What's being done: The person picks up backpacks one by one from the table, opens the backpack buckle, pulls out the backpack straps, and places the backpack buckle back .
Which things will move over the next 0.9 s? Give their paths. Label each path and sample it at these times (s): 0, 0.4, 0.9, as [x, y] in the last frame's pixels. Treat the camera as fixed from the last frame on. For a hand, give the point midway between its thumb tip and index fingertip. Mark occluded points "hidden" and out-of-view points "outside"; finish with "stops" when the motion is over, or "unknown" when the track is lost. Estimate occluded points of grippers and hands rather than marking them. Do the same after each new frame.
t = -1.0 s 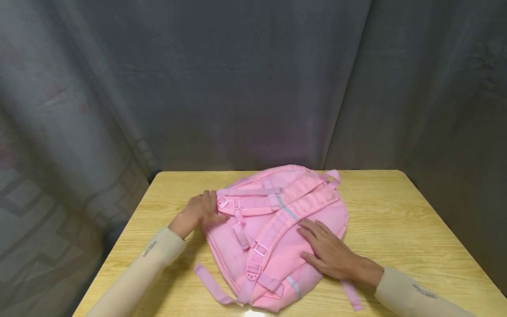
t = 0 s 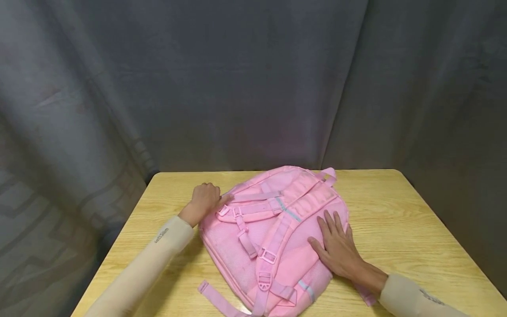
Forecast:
left hand: [224, 198] [236, 191] [239, 192]

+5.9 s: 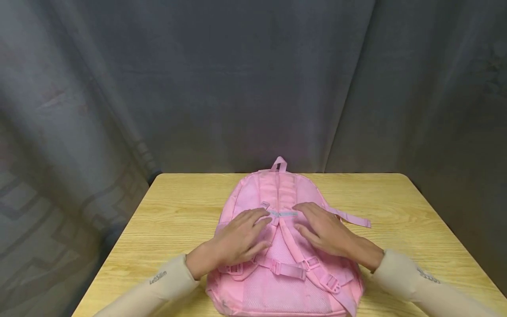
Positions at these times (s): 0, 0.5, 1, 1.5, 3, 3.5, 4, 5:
left hand: [273, 233] [278, 261] [277, 270] [277, 272] [278, 262] stops
right hand: [299, 219] [290, 253] [283, 272] [279, 272] [283, 263] stops

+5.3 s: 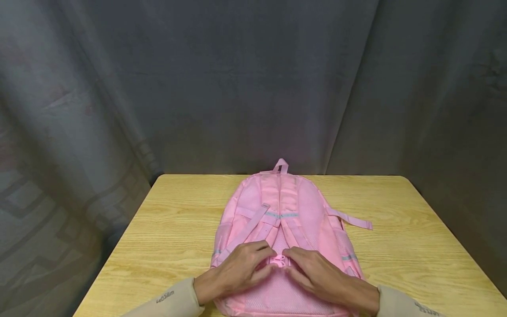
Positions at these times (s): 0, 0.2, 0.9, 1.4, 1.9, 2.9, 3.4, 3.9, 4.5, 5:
left hand: [278, 265] [276, 264] [275, 261] [276, 258] [284, 266] [284, 271] [280, 249] [283, 259] [285, 262] [284, 263]
right hand: [287, 264] [289, 264] [293, 261] [294, 256] [295, 256] [295, 257] [292, 258] [291, 260] stops

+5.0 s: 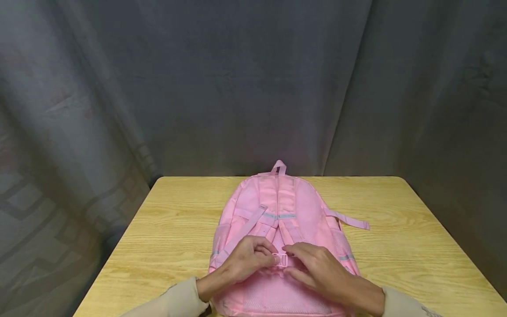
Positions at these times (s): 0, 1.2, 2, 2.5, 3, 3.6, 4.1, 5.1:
right hand: [287, 263] [296, 267] [293, 268] [292, 269] [293, 269] [299, 270] [295, 272] [295, 272]

